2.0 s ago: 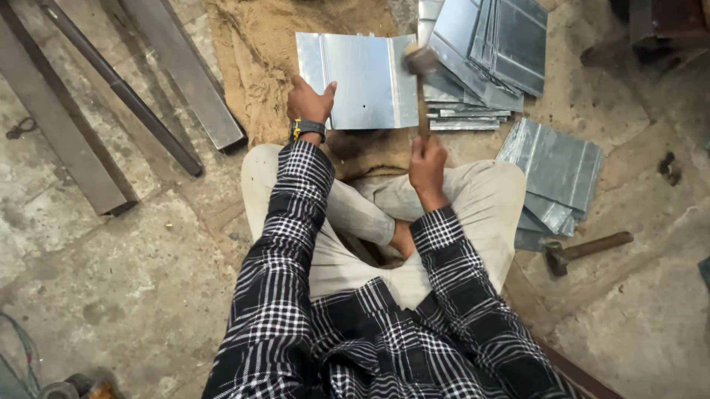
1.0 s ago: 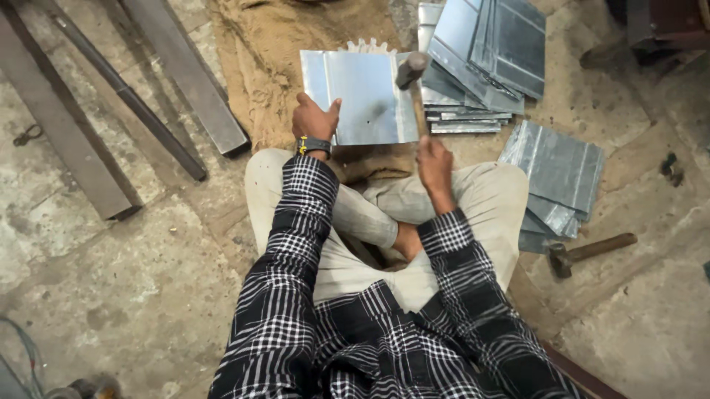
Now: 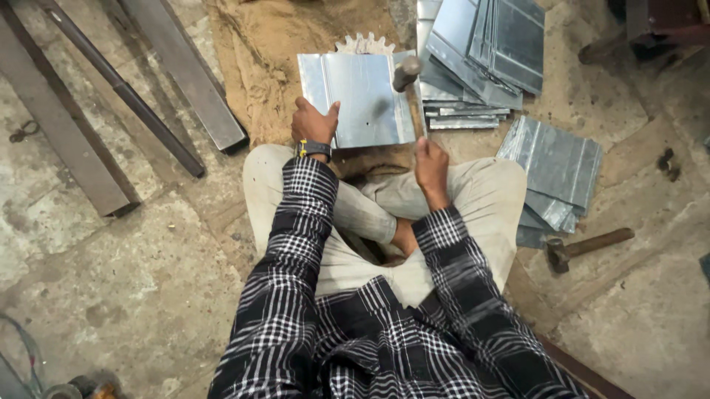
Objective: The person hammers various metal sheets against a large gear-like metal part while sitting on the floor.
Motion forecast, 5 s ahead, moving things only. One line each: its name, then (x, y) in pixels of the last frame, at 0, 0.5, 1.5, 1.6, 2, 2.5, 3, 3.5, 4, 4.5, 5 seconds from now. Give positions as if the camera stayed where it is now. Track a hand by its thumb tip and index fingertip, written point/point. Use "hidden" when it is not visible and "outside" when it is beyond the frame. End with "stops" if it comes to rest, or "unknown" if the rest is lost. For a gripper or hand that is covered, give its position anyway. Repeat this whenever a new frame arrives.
galvanized metal sheet with small hole: (357, 100) (358, 109) (360, 110) (359, 109) (363, 107) (368, 91) (360, 84) (359, 81) (366, 110) (365, 118) (360, 109)
large wooden-handled hammer: (415, 102) (412, 93) (412, 86) (413, 79) (448, 88) (484, 100) (440, 98) (418, 101) (438, 91) (487, 42) (500, 35)
left hand: (339, 101)/(305, 104) (340, 111)/(304, 113) (343, 112)/(305, 112) (343, 111)/(306, 112) (328, 99)/(305, 104) (335, 98)/(337, 89) (334, 90)/(304, 94) (333, 84)/(314, 80) (338, 111)/(317, 111) (335, 120)/(315, 125) (328, 113)/(309, 120)
right hand: (422, 122)/(417, 139) (420, 114)/(413, 132) (416, 108)/(408, 125) (420, 106)/(412, 119) (440, 115)/(434, 130) (470, 130)/(480, 113) (439, 133)/(448, 114) (415, 134)/(422, 103) (434, 124)/(447, 95) (463, 94)/(493, 68) (455, 94)/(486, 64)

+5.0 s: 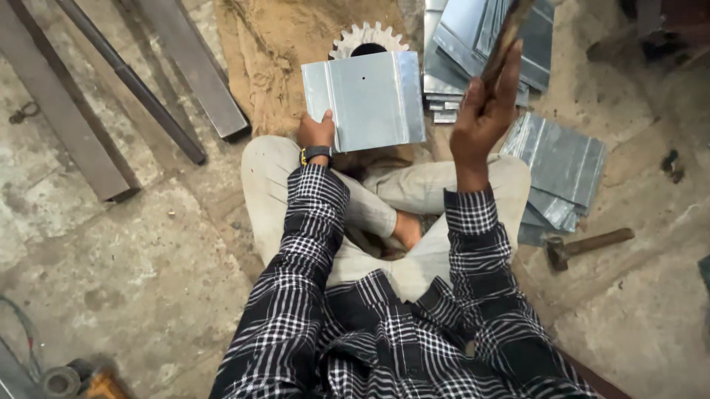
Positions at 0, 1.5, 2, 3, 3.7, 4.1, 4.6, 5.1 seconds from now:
galvanized metal sheet with small hole: (364, 102) (362, 87) (360, 68) (357, 50) (358, 46) (357, 41) stops
large wooden-handled hammer: (509, 31) (419, 88) (451, 72) (526, 30) (499, 59) (470, 33) (441, 59) (433, 76)
left hand: (331, 105)/(311, 111) (345, 89)/(315, 98) (339, 73)/(305, 85) (338, 53)/(299, 64) (335, 44)/(297, 60) (334, 36)/(295, 52) stops
right hand: (460, 90)/(494, 60) (439, 116)/(452, 81) (448, 113)/(467, 84) (469, 101)/(502, 77) (456, 112)/(485, 88) (444, 115)/(465, 83) (432, 123)/(448, 91) (426, 132)/(439, 104)

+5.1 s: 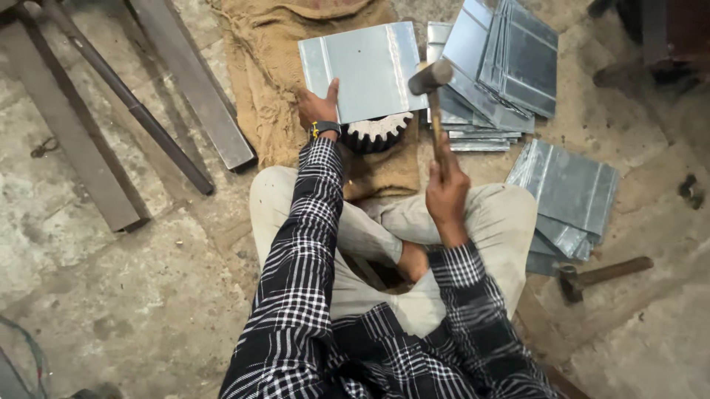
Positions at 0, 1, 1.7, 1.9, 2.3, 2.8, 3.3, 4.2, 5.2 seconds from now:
galvanized metal sheet with small hole: (363, 73) (372, 109) (365, 118) (369, 124) (366, 130) (366, 133) (365, 129) (348, 109) (339, 87)
large wooden-handled hammer: (435, 111) (456, 91) (429, 118) (435, 102) (415, 127) (418, 120) (423, 107) (426, 112) (419, 117)
left hand: (341, 70)/(304, 87) (348, 109)/(315, 121) (342, 121)/(310, 134) (347, 129)/(313, 138) (348, 135)/(314, 144) (348, 137)/(315, 149) (341, 129)/(310, 142) (322, 113)/(291, 128) (314, 90)/(284, 112)
right hand: (430, 163)/(442, 137) (438, 158)/(451, 134) (430, 158)/(436, 137) (431, 153)/(439, 135) (428, 150)/(433, 123) (426, 143)/(431, 116) (426, 138)/(438, 113) (428, 150)/(436, 126) (430, 159)/(436, 135)

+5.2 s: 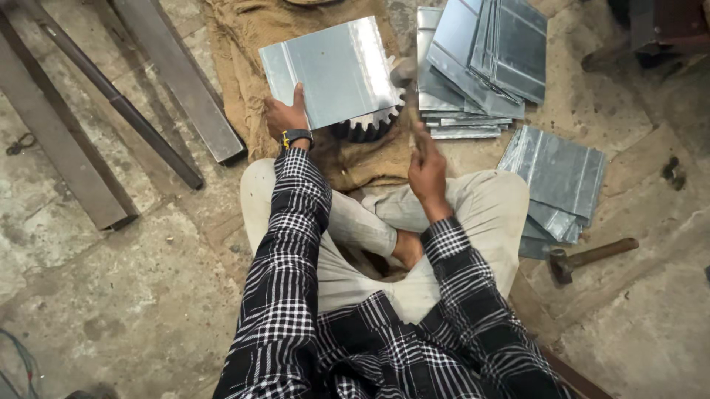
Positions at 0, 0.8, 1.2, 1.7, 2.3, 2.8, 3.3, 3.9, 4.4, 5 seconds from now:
galvanized metal sheet with small hole: (330, 74) (327, 68) (325, 67) (350, 69) (349, 66) (343, 79) (364, 101) (349, 106) (377, 63) (365, 85)
large wooden-handled hammer: (413, 103) (422, 109) (442, 99) (455, 97) (426, 110) (458, 114) (478, 112) (417, 120) (477, 112) (464, 120)
left hand: (304, 77)/(274, 101) (301, 72)/(272, 98) (299, 70)/(269, 93) (324, 66)/(285, 79) (324, 66)/(293, 87) (337, 108)/(306, 117) (386, 111)/(366, 64) (328, 106)/(282, 98) (342, 85)/(341, 69) (338, 119)/(303, 113)
right hand: (424, 146)/(430, 122) (424, 154)/(432, 134) (433, 151)/(446, 131) (435, 154)/(450, 134) (424, 159)/(433, 142) (447, 152)/(461, 132) (459, 151)/(476, 130) (421, 154)/(430, 130) (457, 143)/(477, 130) (441, 144)/(464, 131)

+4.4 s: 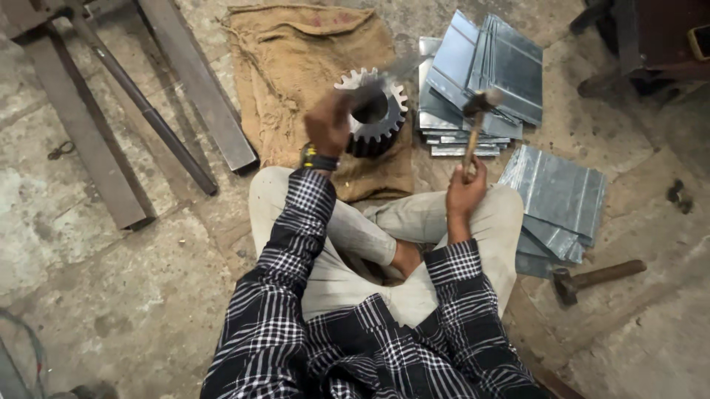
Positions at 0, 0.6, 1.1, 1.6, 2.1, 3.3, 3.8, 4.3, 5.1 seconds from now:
galvanized metal sheet with small hole: (379, 82) (371, 105) (356, 119) (359, 127) (367, 135) stops
large wooden-handled hammer: (475, 130) (463, 137) (413, 136) (400, 137) (548, 74) hidden (451, 59) (511, 77) (614, 76)
left hand: (348, 101)/(347, 86) (345, 136)/(313, 129) (320, 120)/(300, 98) (336, 130)/(309, 126) (343, 140)/(311, 135) (342, 141)/(316, 143) (345, 141)/(319, 143) (342, 141)/(317, 144) (340, 138)/(313, 139)
right hand: (456, 158)/(476, 146) (442, 159)/(463, 148) (412, 167)/(422, 148) (406, 160)/(412, 173) (498, 129)/(478, 130) (543, 47)/(518, 27) (453, 99)/(452, 113) (456, 114)/(465, 93) (520, 112)/(520, 78)

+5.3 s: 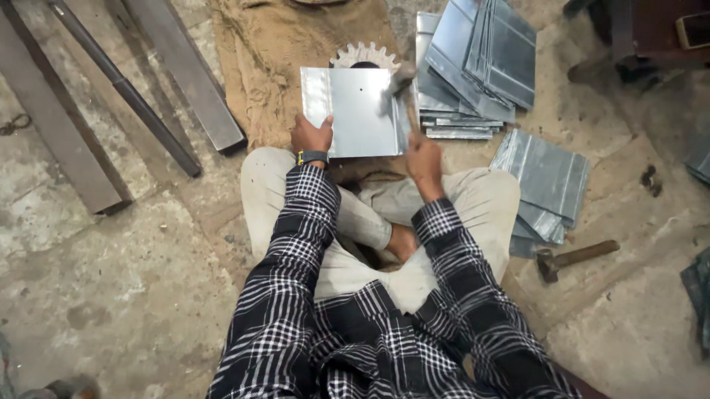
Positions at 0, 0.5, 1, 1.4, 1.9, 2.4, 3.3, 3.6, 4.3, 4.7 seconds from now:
galvanized metal sheet with small hole: (355, 112) (360, 107) (361, 102) (361, 98) (363, 94) (360, 87) (361, 83) (362, 78) (359, 72) (355, 67)
large wooden-handled hammer: (408, 107) (663, 70) (437, 89) (652, 76) (431, 89) (529, 60) (414, 98) (556, 42) (422, 88) (631, 104)
left hand: (331, 117)/(303, 118) (331, 112)/(305, 116) (331, 106)/(305, 110) (332, 105)/(306, 111) (332, 101)/(306, 104) (332, 94)/(307, 101) (333, 90)/(307, 96) (332, 82)/(306, 89) (329, 76)/(303, 82) (326, 72)/(300, 79)
right hand: (431, 113)/(432, 121) (645, 100)/(610, 71) (448, 121)/(446, 130) (644, 105)/(611, 83) (446, 132)/(438, 142) (478, 80)/(482, 61) (436, 106)/(438, 106) (530, 80)/(506, 100) (435, 103)/(430, 126) (602, 141)/(576, 98)

